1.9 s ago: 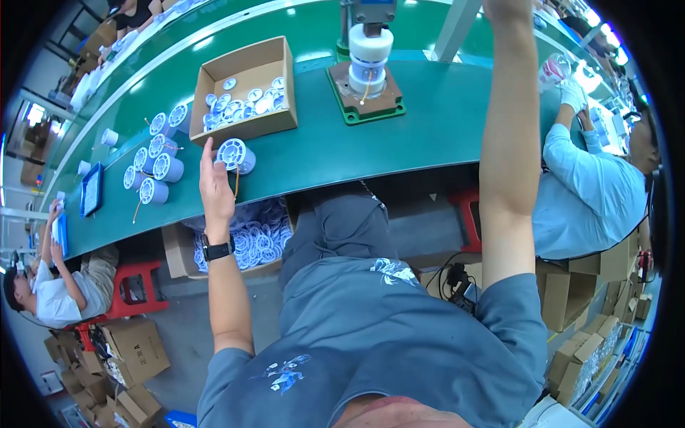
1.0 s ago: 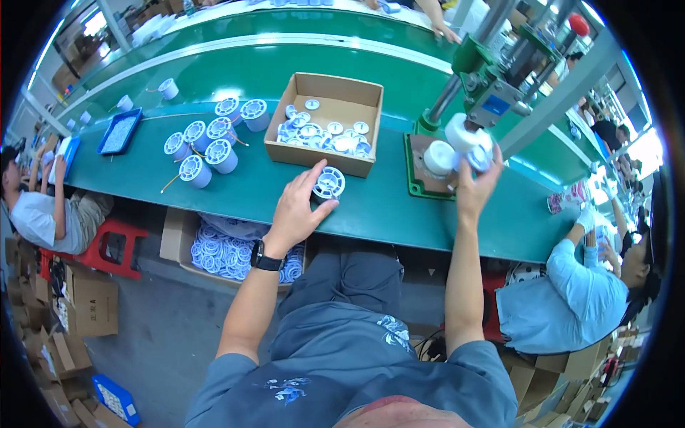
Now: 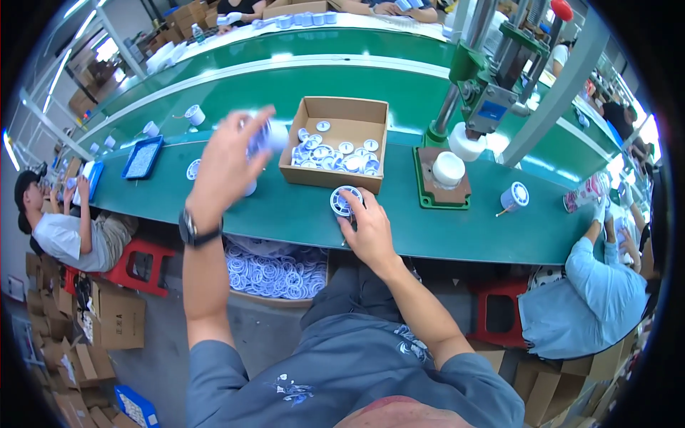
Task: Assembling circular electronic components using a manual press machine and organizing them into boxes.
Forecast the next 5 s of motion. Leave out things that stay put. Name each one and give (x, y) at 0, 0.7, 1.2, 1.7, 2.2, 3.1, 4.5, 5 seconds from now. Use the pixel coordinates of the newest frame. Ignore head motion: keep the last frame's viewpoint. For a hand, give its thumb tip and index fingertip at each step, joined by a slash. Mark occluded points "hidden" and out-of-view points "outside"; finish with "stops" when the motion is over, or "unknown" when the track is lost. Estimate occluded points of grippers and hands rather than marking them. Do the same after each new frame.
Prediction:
white cylindrical housing with wire: (346, 202) (371, 212) stops
white cylindrical housing with wire: (263, 135) (341, 209) stops
small white round cap: hidden hidden hidden (300, 184) (312, 218) (338, 207) stops
small white round cap: hidden hidden hidden (406, 184) (411, 221) (381, 204) (374, 205) (372, 209)
left hand: (261, 153)/(271, 112) (355, 226)/(343, 189) (323, 128)/(327, 124) (299, 195)/(298, 180) (314, 230)/(312, 219) (339, 220)/(337, 207) (337, 220)/(337, 210) (343, 224)/(339, 209)
right hand: (343, 221)/(346, 190) (364, 230)/(370, 197) (337, 145)/(336, 143) (407, 196)/(409, 186) (412, 232)/(415, 222) (381, 218)/(386, 204) (377, 217)/(377, 205) (376, 226)/(376, 213)

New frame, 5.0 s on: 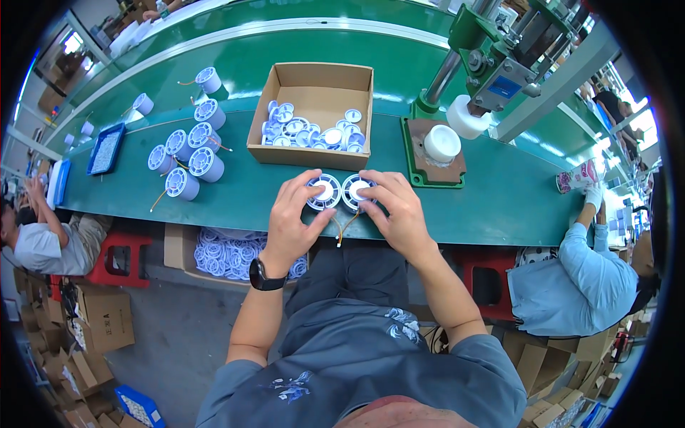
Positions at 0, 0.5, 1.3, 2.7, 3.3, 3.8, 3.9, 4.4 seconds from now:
small white round cap: (360, 190) (373, 186) stops
white spoked plastic ring: hidden hidden hidden (299, 121) (285, 110) (272, 99) (256, 114) (271, 178)
left hand: (327, 207)/(321, 191) (309, 184)/(302, 164) (295, 85)/(304, 78) (279, 108)/(287, 97) (300, 111)/(302, 94) (267, 101)/(267, 96) (252, 116)/(253, 112) (267, 179)/(264, 170)
right hand: (363, 208)/(364, 193) (379, 172)/(380, 151) (340, 103)/(339, 104) (327, 107)/(323, 100) (317, 103)/(310, 100) (330, 98)/(325, 92) (329, 99)/(325, 94) (322, 115)/(328, 105)

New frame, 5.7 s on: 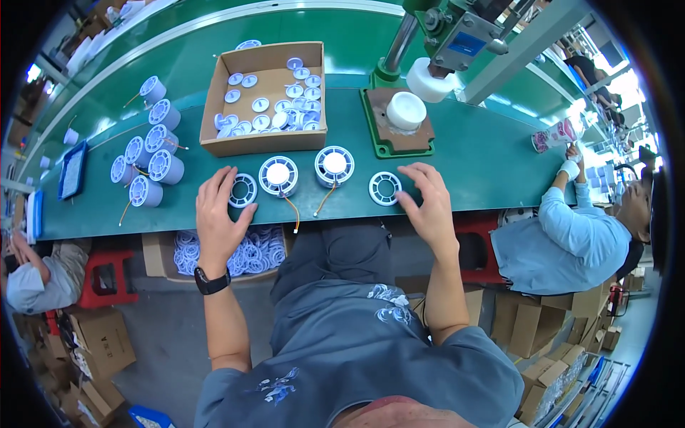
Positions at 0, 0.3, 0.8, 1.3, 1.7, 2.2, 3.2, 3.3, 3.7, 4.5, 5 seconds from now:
white cylindrical housing with wire: (334, 166) (334, 166) (334, 166) (334, 166) (334, 166) (333, 166) (335, 167) (339, 168) (351, 175) (405, 106) (410, 113)
white cylindrical housing with wire: (278, 177) (278, 177) (278, 177) (281, 177) (268, 176) (259, 175) stops
small white round cap: (277, 173) (277, 173) (277, 173) (280, 176) (267, 175) (258, 173) stops
small white round cap: (335, 163) (335, 163) (335, 163) (335, 163) (335, 163) (334, 164) (335, 165) (340, 167) (353, 173) hidden hidden
white spoked plastic ring: (241, 190) (240, 191) (278, 174) (280, 176) (267, 175) (258, 173) stops
white spoked plastic ring: (384, 188) (389, 186) (406, 186) (406, 190) (348, 169) (334, 166) (336, 166) (340, 168) (351, 173) hidden hidden
left hand: (251, 206)/(238, 174) (247, 207)/(230, 175) (288, 197)/(278, 149) (290, 198)/(276, 152) (278, 194)/(256, 147) (270, 194)/(245, 145) (267, 193)/(235, 150) (289, 218)/(253, 171) (362, 191)/(343, 152) (419, 111)/(403, 84) (341, 38)/(350, 14)
right hand: (400, 194)/(404, 168) (385, 206)/(392, 173) (388, 195)/(405, 167) (395, 199)/(410, 171) (335, 192)/(344, 146) (325, 192)/(329, 144) (324, 192)/(347, 137) (328, 196)/(349, 139) (367, 202)/(394, 149) unknown

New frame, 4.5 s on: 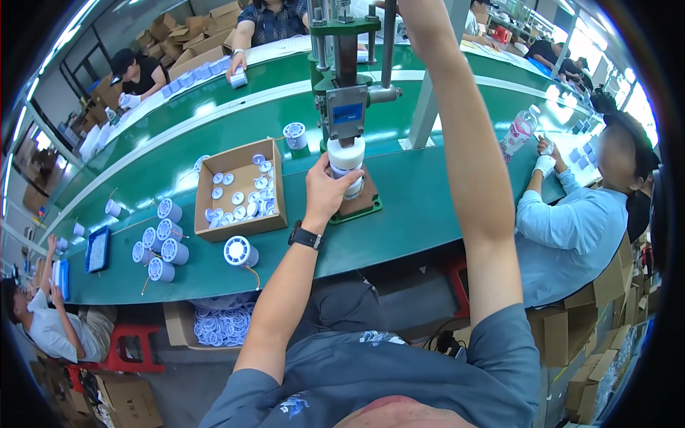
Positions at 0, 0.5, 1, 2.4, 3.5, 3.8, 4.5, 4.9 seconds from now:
white cylindrical housing with wire: (346, 174) (348, 180) (348, 180) (432, 182) (420, 175) hidden hidden hidden
white cylindrical housing with wire: (240, 253) (240, 253) (240, 253) (240, 253) (290, 247) (326, 187) (337, 175) (429, 178)
white cylindrical housing with wire: (294, 135) (294, 135) (292, 110) (189, 251) stops
white cylindrical housing with wire: (201, 164) (201, 164) (201, 164) (190, 163) (184, 211) stops
small white round cap: (237, 250) (237, 250) (237, 250) (237, 250) (288, 245) (325, 186) hidden hidden
white spoked plastic ring: (237, 250) (237, 250) (237, 250) (237, 250) (288, 245) (325, 186) hidden hidden
press lever with red knob: hidden (480, 209) (473, 217) outside hidden hidden hidden (527, 99)
left hand: (362, 174)/(347, 154) (295, 126)/(298, 101) (292, 116)/(291, 98) (195, 158)/(190, 151) (309, 251)/(287, 224) (347, 197)/(326, 172) (362, 173)/(344, 151) (181, 149)/(173, 137)
right hand: outside (480, 201)/(464, 191) (468, 225)/(460, 206) (427, 187)/(439, 163) (302, 259)/(304, 214) (333, 213)/(360, 170) outside (543, 99)/(504, 85)

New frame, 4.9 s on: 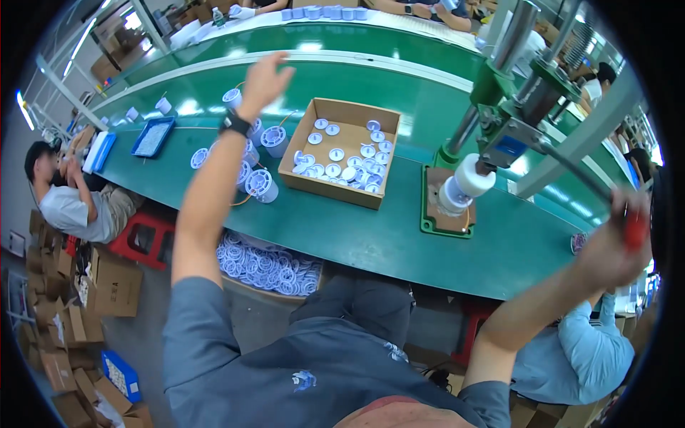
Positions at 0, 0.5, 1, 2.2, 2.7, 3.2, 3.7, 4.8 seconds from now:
white cylindrical housing with wire: (261, 186) (261, 186) (261, 186) (261, 186) (261, 186) (262, 187) (337, 222) (343, 222)
white cylindrical housing with wire: (232, 98) (242, 98) (316, 207) (338, 224) (342, 223) (348, 224) (381, 222) (373, 222)
press lever with red knob: (634, 229) (523, 293) hidden hidden hidden hidden hidden hidden
left hand: (293, 75)/(288, 59) (246, 102)/(237, 91) (285, 208)/(315, 184) (350, 233)/(342, 194) (353, 229)/(343, 193) (284, 201)/(280, 178) (331, 239)/(333, 223) (355, 235)/(346, 201)
right hand: (645, 242)/(629, 209) (524, 309)/(526, 288) unknown

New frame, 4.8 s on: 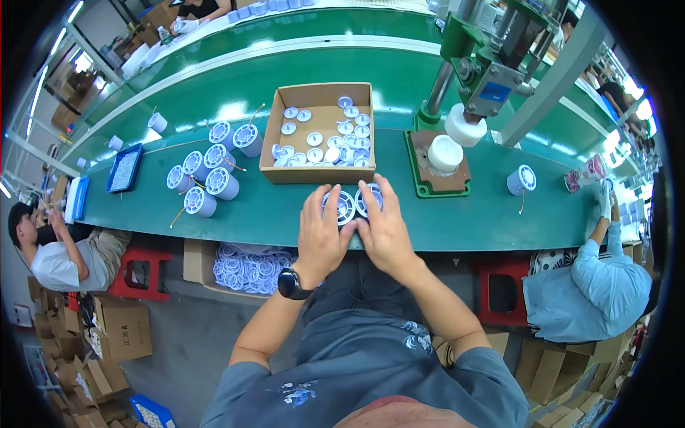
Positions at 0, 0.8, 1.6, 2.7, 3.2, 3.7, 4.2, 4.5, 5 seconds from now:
small white round cap: hidden (299, 128) (302, 215) (340, 204) (332, 203) (328, 200) (336, 198) (339, 193) (339, 187)
small white round cap: hidden hidden hidden (407, 211) (409, 215) (400, 197) (388, 194) (374, 188) (378, 168)
left hand: (353, 218)/(337, 185) (301, 141)/(301, 128) (303, 221)/(300, 205) (341, 217)/(344, 204) (330, 211)/(331, 201) (329, 206)/(328, 195) (333, 206)/(335, 196) (335, 202)/(338, 190) (338, 193)/(341, 182)
right hand: (363, 219)/(365, 185) (336, 105)/(337, 105) (324, 127)/(320, 124) (410, 222)/(407, 211) (408, 226)/(409, 214) (400, 209)/(404, 195) (387, 205)/(391, 193) (373, 196)/(375, 183) (378, 179)/(380, 166)

